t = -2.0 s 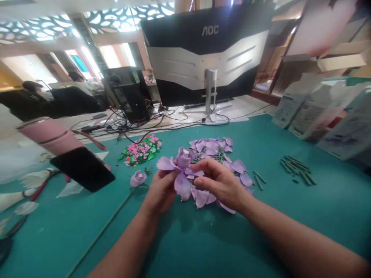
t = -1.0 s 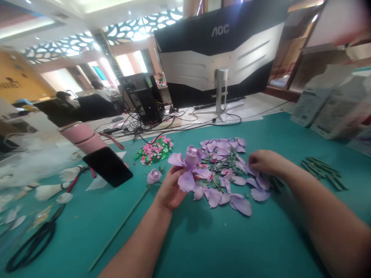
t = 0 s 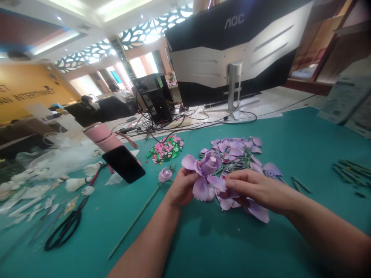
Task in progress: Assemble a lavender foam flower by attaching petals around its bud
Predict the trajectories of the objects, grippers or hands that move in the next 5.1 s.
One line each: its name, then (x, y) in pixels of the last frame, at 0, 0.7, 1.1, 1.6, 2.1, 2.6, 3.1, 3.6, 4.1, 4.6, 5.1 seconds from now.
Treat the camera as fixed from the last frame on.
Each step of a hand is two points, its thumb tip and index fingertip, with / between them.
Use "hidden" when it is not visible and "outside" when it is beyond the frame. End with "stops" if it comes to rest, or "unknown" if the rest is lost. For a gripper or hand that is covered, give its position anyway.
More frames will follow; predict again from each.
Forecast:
lavender foam petal: (226, 181) (227, 180) (228, 179) (230, 179) (227, 177) (224, 178) (222, 179) (221, 180) (220, 178) (216, 176) (218, 176)
right hand: (223, 186)/(225, 199) (224, 185)/(225, 199) (227, 182)/(229, 199) (226, 178)/(229, 175) (226, 174)/(228, 171) (224, 175)/(228, 173) (223, 174)/(228, 173) (220, 176)/(223, 175) (217, 175)/(219, 179) (212, 177)/(217, 184) (212, 178)/(218, 186)

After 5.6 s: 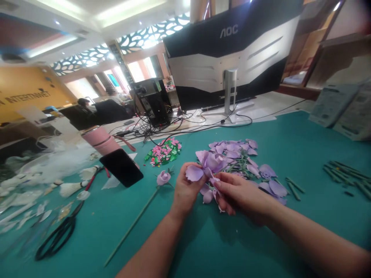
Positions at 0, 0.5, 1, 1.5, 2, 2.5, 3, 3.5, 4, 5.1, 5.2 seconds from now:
lavender foam flower: (211, 165) (210, 165) (200, 165) (201, 168) (201, 166) (211, 169) (215, 171) (201, 165) (198, 165) (201, 167) (201, 167)
lavender foam petal: (267, 171) (267, 171) (267, 172) (244, 159) (223, 183) (225, 184) (228, 184) (234, 179) (215, 177) stops
left hand: (208, 175)/(200, 169) (208, 174)/(197, 167) (201, 172)/(200, 162) (199, 175)/(202, 171) (200, 174)/(197, 169) (211, 180)/(199, 169) (215, 183)/(203, 170) (201, 171)/(197, 166) (199, 171)/(199, 165) (202, 174)/(197, 161) (202, 173)/(197, 162)
right hand: (210, 180)/(214, 190) (211, 179)/(216, 189) (268, 165)/(263, 164) (246, 157)/(242, 156) (222, 181)/(224, 187) (220, 191)/(221, 189) (223, 187)/(223, 190) (230, 166)/(229, 174) (219, 177)/(226, 183) (216, 177)/(227, 186) (216, 177)/(227, 186)

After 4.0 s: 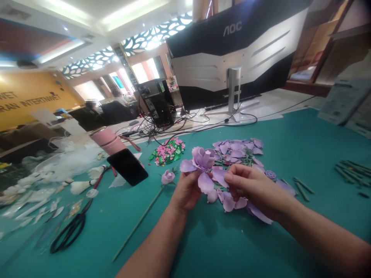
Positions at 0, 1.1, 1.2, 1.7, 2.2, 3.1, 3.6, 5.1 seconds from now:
lavender foam flower: (202, 164) (205, 166) (205, 166) (210, 167) (210, 167) (212, 167) (211, 166) (203, 162)
left hand: (203, 170)/(203, 165) (206, 173)/(201, 161) (206, 173)/(201, 161) (209, 174)/(201, 163) (210, 173)/(204, 163) (210, 173)/(202, 161) (209, 173)/(202, 164) (202, 168)/(196, 167)
right hand: (223, 176)/(230, 182) (221, 176)/(231, 185) (221, 176)/(231, 185) (222, 176)/(232, 184) (221, 177)/(234, 185) (223, 177)/(233, 185) (224, 176)/(234, 183) (249, 144)/(251, 156)

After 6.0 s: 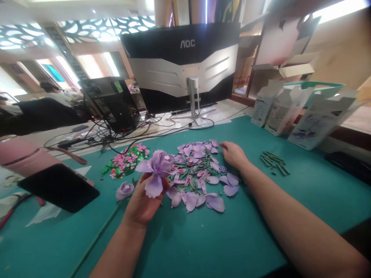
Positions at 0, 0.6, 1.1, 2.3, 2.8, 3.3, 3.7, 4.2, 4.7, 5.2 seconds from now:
lavender foam flower: (158, 168) (158, 167) (159, 168) (161, 171) (162, 175) (162, 178) (164, 178) (165, 177) (166, 175) (167, 173)
lavender foam petal: (232, 179) (232, 179) (225, 171) (172, 177) (178, 180) (177, 181) (174, 183) (174, 182) (173, 182) (169, 186)
left hand: (156, 174)/(153, 171) (156, 174)/(155, 171) (156, 174)/(155, 171) (159, 177)/(158, 176) (161, 180)/(166, 172) (162, 180)/(169, 169) (162, 182)/(165, 171) (162, 184)/(161, 176) (163, 182)/(163, 176) (165, 179)/(163, 171)
right hand: (223, 147)/(219, 145) (231, 178)/(230, 171) (226, 168)/(222, 167) (184, 174)/(188, 177) (182, 180)/(188, 181) (181, 182)/(189, 182) (180, 182)/(188, 183) (178, 181)/(187, 183) (179, 180)/(186, 183) (175, 183)/(185, 188)

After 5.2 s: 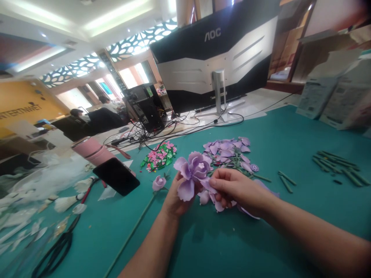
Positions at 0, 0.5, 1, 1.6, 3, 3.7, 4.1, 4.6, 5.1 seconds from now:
lavender foam flower: (196, 170) (199, 165) (200, 166) (197, 164) (190, 164) (193, 166) (195, 167) (197, 168) (198, 168)
lavender foam petal: (208, 185) (207, 180) (206, 180) (203, 181) (206, 167) (207, 169) hidden hidden hidden
lavender foam petal: (246, 167) (246, 167) (246, 167) (246, 167) (245, 172) (228, 163) (214, 173) (207, 179) (207, 180)
left hand: (195, 175)/(192, 168) (192, 171)/(189, 168) (200, 175)/(189, 168) (197, 172)/(190, 167) (189, 171)/(184, 173) (192, 173)/(187, 172) (192, 173)/(187, 170) (193, 173)/(189, 169) (194, 174)/(190, 167)
right hand: (205, 181)/(216, 187) (205, 178)/(215, 186) (203, 179)/(213, 187) (205, 178)/(213, 186) (249, 169)/(244, 169) (228, 160)/(226, 157) (217, 172)/(220, 171) (209, 179)/(214, 178) (208, 179)/(214, 179)

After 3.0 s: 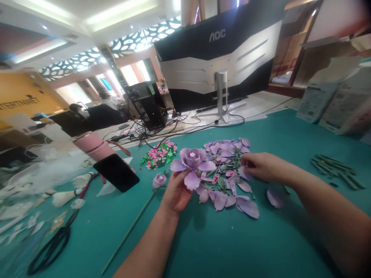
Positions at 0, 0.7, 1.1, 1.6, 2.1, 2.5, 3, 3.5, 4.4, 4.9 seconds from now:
lavender foam flower: (191, 162) (194, 164) (196, 165) (198, 166) (199, 166) (201, 167) (202, 168) (204, 170) stops
lavender foam petal: (245, 172) (229, 162) (216, 171) (209, 177) (208, 178) (208, 179) (209, 180) (211, 182) stops
left hand: (190, 169)/(185, 171) (193, 171)/(188, 170) (193, 171)/(188, 169) (194, 171)/(189, 167) (195, 172)/(191, 165) (195, 172)/(192, 165) (196, 173)/(191, 163) (196, 174)/(191, 163) (196, 175)/(193, 166) (196, 176)/(196, 167)
right hand: (248, 169)/(244, 169) (229, 160)/(226, 157) (218, 171)/(221, 170) (210, 177)/(215, 177) (210, 177)/(214, 177) (209, 177)/(214, 177) (209, 178)/(215, 177) (210, 177)/(220, 176) (210, 178)/(222, 177) (209, 179)/(221, 179)

